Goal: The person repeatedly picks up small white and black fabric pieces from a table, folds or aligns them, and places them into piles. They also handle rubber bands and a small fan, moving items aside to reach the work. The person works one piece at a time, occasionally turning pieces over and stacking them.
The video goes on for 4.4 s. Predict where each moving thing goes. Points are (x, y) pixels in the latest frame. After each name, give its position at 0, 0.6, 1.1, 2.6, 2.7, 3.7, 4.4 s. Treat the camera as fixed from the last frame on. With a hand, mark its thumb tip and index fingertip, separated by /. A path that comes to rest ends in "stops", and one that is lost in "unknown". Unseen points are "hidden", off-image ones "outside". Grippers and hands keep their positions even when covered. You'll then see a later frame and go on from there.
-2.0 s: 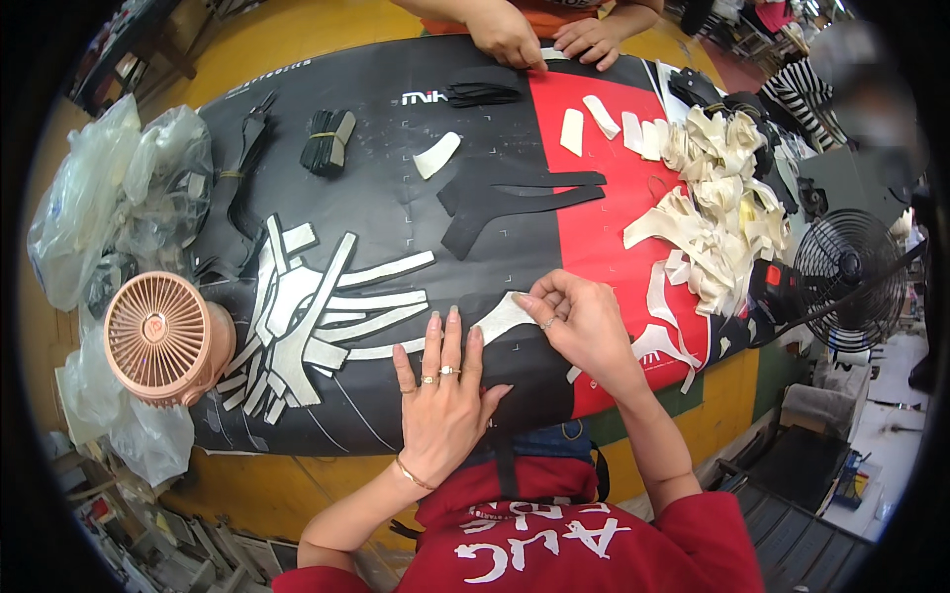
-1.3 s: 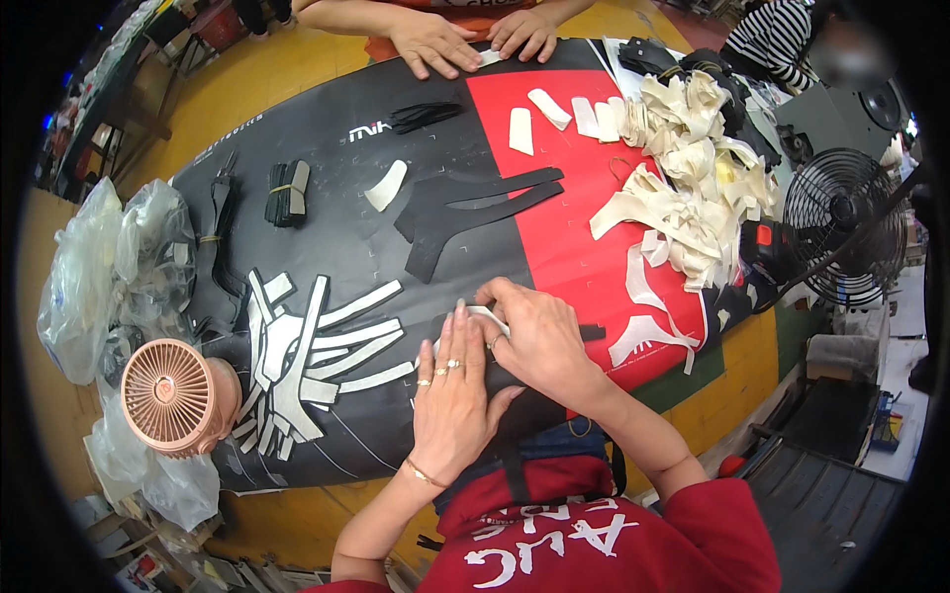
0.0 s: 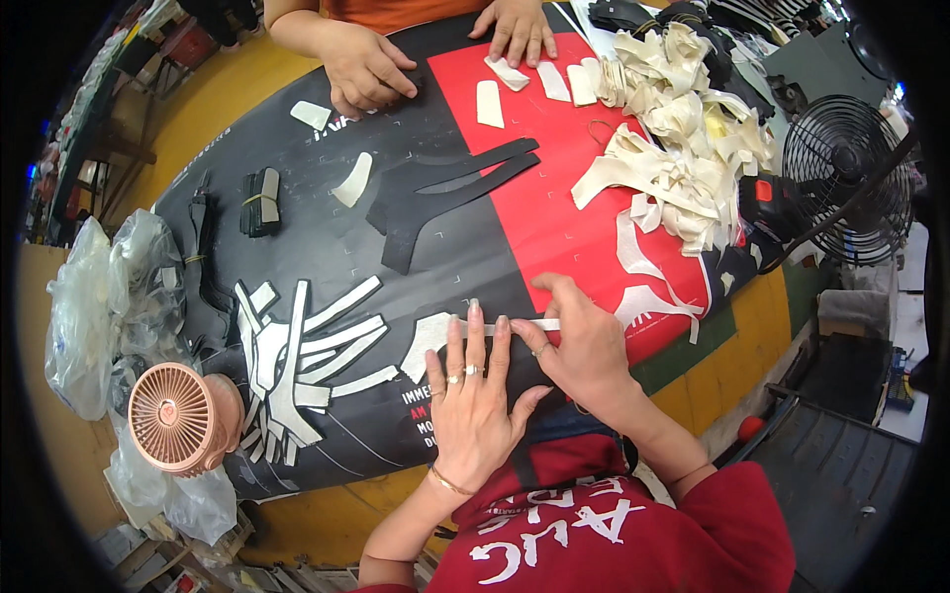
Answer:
white curved fabric strip: (448, 329) (452, 329) (474, 333) hidden hidden hidden hidden
black curved fabric piece: (448, 337) (451, 336) (479, 340) hidden hidden hidden hidden
white curved fabric strip: hidden hidden hidden (631, 264) (629, 263) (606, 263) (639, 311)
left hand: (540, 386)/(498, 322) (540, 383)/(509, 323) (497, 340)/(488, 320) (543, 374)/(540, 346) (550, 371)/(548, 345) (596, 242)/(582, 235) (608, 329)/(630, 328)
right hand: (523, 317)/(543, 281) (560, 313)/(578, 278) (582, 300)/(593, 295) (644, 292)/(630, 249) (638, 294)/(622, 250) (672, 233)/(683, 201) (654, 201)/(663, 180)

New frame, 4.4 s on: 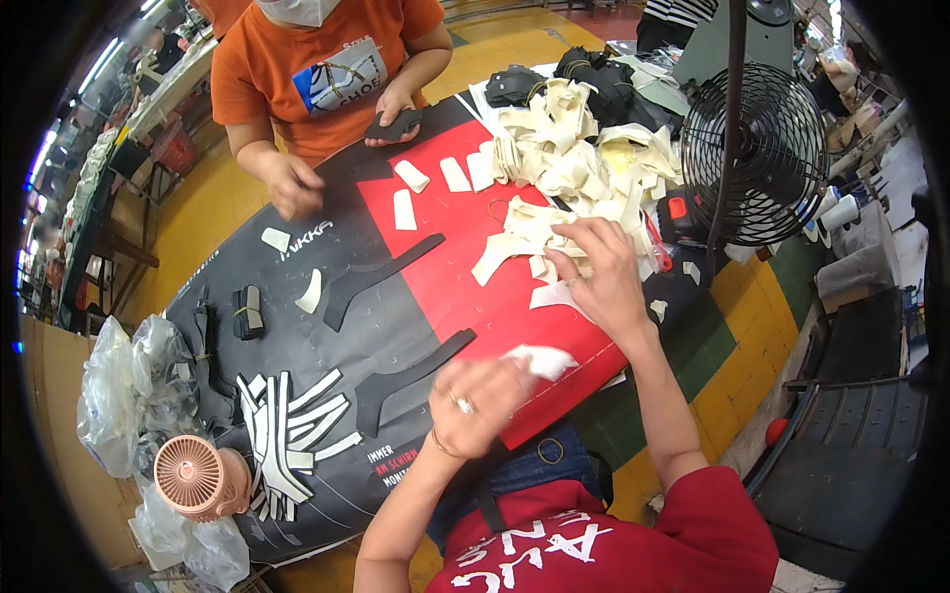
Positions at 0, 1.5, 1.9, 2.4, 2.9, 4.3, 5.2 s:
white curved fabric strip: (540, 360) (507, 303) (535, 336) (522, 337) (495, 332) (481, 465) (440, 437)
left hand: (519, 380)/(528, 376) (495, 354)/(480, 334) (518, 382)/(512, 359) (497, 388)/(501, 359) (452, 368)/(462, 356) (460, 484)/(452, 495) (408, 452)/(399, 452)
right hand: (553, 258)/(558, 237) (519, 311)/(528, 275) (520, 382)/(524, 364) (511, 380)/(513, 367) (541, 349)/(530, 350) (462, 458)/(449, 439) (456, 417)/(417, 409)

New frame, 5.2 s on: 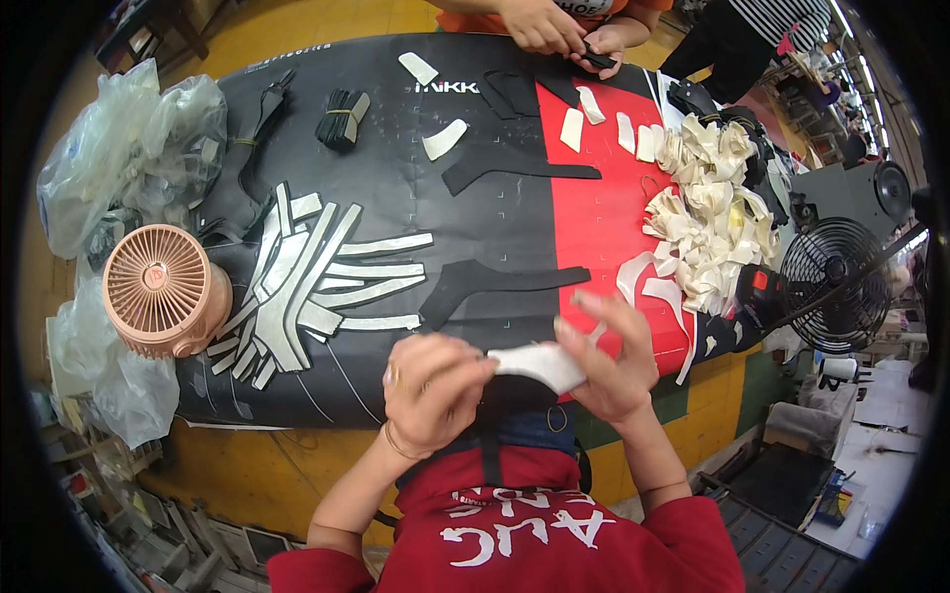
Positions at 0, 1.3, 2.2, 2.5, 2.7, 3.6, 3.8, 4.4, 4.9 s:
white curved fabric strip: (540, 363) (604, 311) (601, 300) (578, 310) (610, 297) (577, 305) (581, 345) (668, 341) (736, 367)
clear backing film: hidden hidden hidden hidden hidden (554, 335) (552, 335) (421, 292) (548, 427)
left hand: (480, 364)/(484, 361) (547, 347)/(564, 325) (551, 338)/(562, 322) (528, 318)/(534, 306) (516, 316)/(520, 299) (553, 326)/(547, 324) (536, 314)/(539, 317) (313, 272)/(333, 247) (515, 430)/(512, 425)
right hand: (552, 349)/(555, 325) (570, 355)/(576, 340) (574, 346)/(575, 334) (585, 351)/(582, 347) (608, 349)/(602, 350) (576, 351)/(585, 359) (591, 361)/(598, 374) (722, 361)/(708, 382) (750, 384)/(732, 386)

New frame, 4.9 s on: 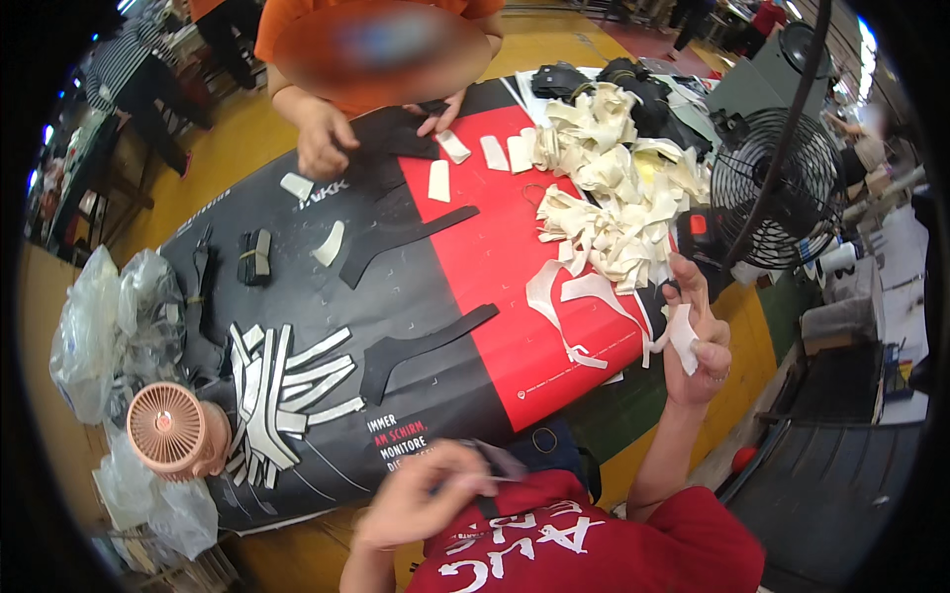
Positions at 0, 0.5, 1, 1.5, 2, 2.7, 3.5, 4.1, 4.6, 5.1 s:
white curved fabric strip: (681, 335) (689, 363) (595, 325) (474, 394) (465, 388) (448, 375) (432, 362) (436, 364) (437, 359) (434, 355)
left hand: (459, 471)/(460, 467) (582, 184)/(591, 164) (581, 250)/(563, 223) (472, 402)/(473, 385) (437, 401)/(428, 378) (452, 429)/(425, 399) (445, 434)/(421, 402) (452, 434)/(418, 397) (456, 428)/(418, 388) unknown
right hand: (704, 347)/(685, 356) (730, 353)/(693, 376) (622, 302)/(589, 327) (489, 388)/(490, 398) (473, 376)/(469, 363) (444, 368)/(454, 361) (422, 361)/(433, 354) (421, 362)/(432, 356) (424, 364)/(428, 346) (443, 343)/(443, 315)

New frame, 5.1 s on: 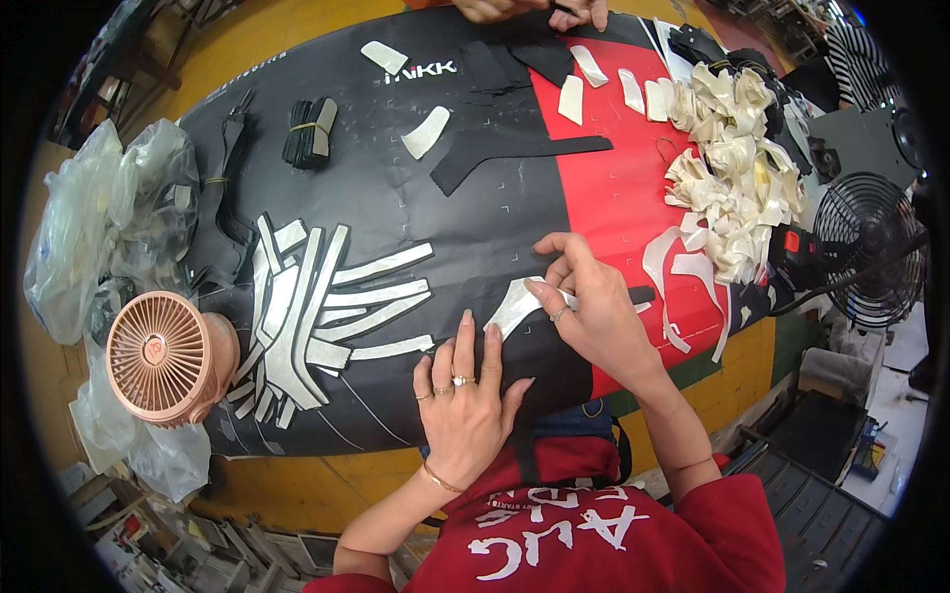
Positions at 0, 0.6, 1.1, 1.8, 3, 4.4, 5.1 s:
black curved fabric piece: (524, 306) (540, 299) (544, 300) (553, 299) (551, 299) (474, 372) hidden
black curved fabric piece: (485, 145) (485, 145) (485, 145) (485, 145) (485, 145) (485, 145) (481, 164)
white curved fabric strip: (524, 296) (525, 289) (522, 297) (514, 299) (496, 301) (413, 345) hidden
right hand: (537, 285)/(545, 252) (525, 292)/(528, 251) (571, 301)/(581, 258) (565, 308)/(565, 285) (603, 306)/(622, 272) (612, 317)/(617, 291) (503, 187)/(482, 162)

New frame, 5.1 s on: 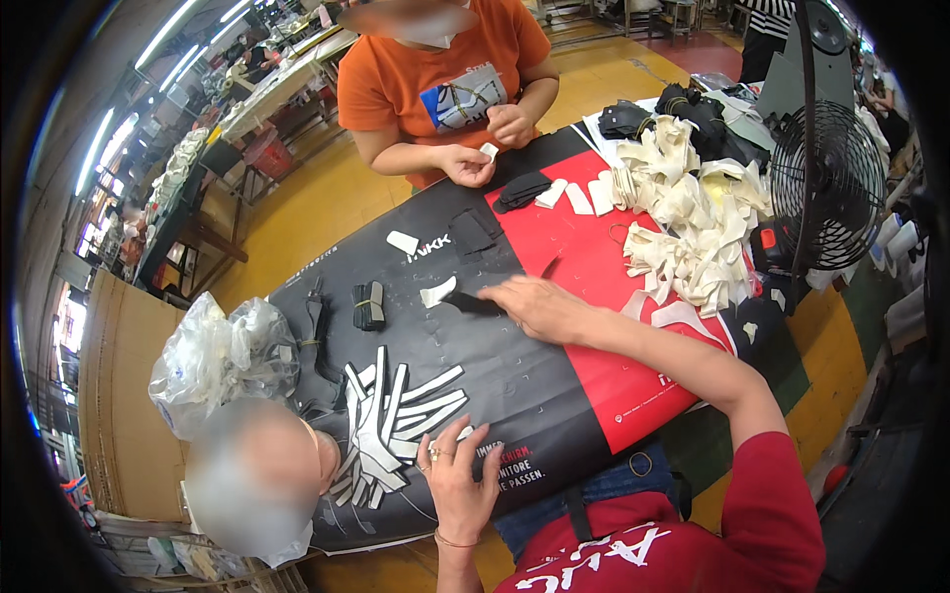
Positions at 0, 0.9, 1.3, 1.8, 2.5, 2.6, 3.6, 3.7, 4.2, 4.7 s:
black curved fabric piece: (484, 302) (524, 370) stops
white curved fabric strip: (678, 314) (678, 314) (678, 314) (674, 316) (615, 390) (588, 412) (588, 421) (558, 418) (538, 395) (552, 382)
left hand: (498, 450)/(484, 430) (500, 418)/(503, 397) (526, 441)/(513, 407) (538, 441)/(531, 416) (576, 423)/(575, 409) (577, 429)/(578, 417) (564, 460)/(565, 450) (561, 452)/(560, 443) (556, 444)/(563, 421) (559, 442)/(565, 419)
right hand: (504, 313)/(485, 300) (539, 391)/(535, 376) (658, 344)/(668, 323) (685, 328)/(687, 321) (627, 393)/(607, 395) (612, 406)/(604, 394) (610, 413)/(612, 377) (607, 401)/(612, 373) (576, 437)/(575, 420) (577, 433)/(576, 421)

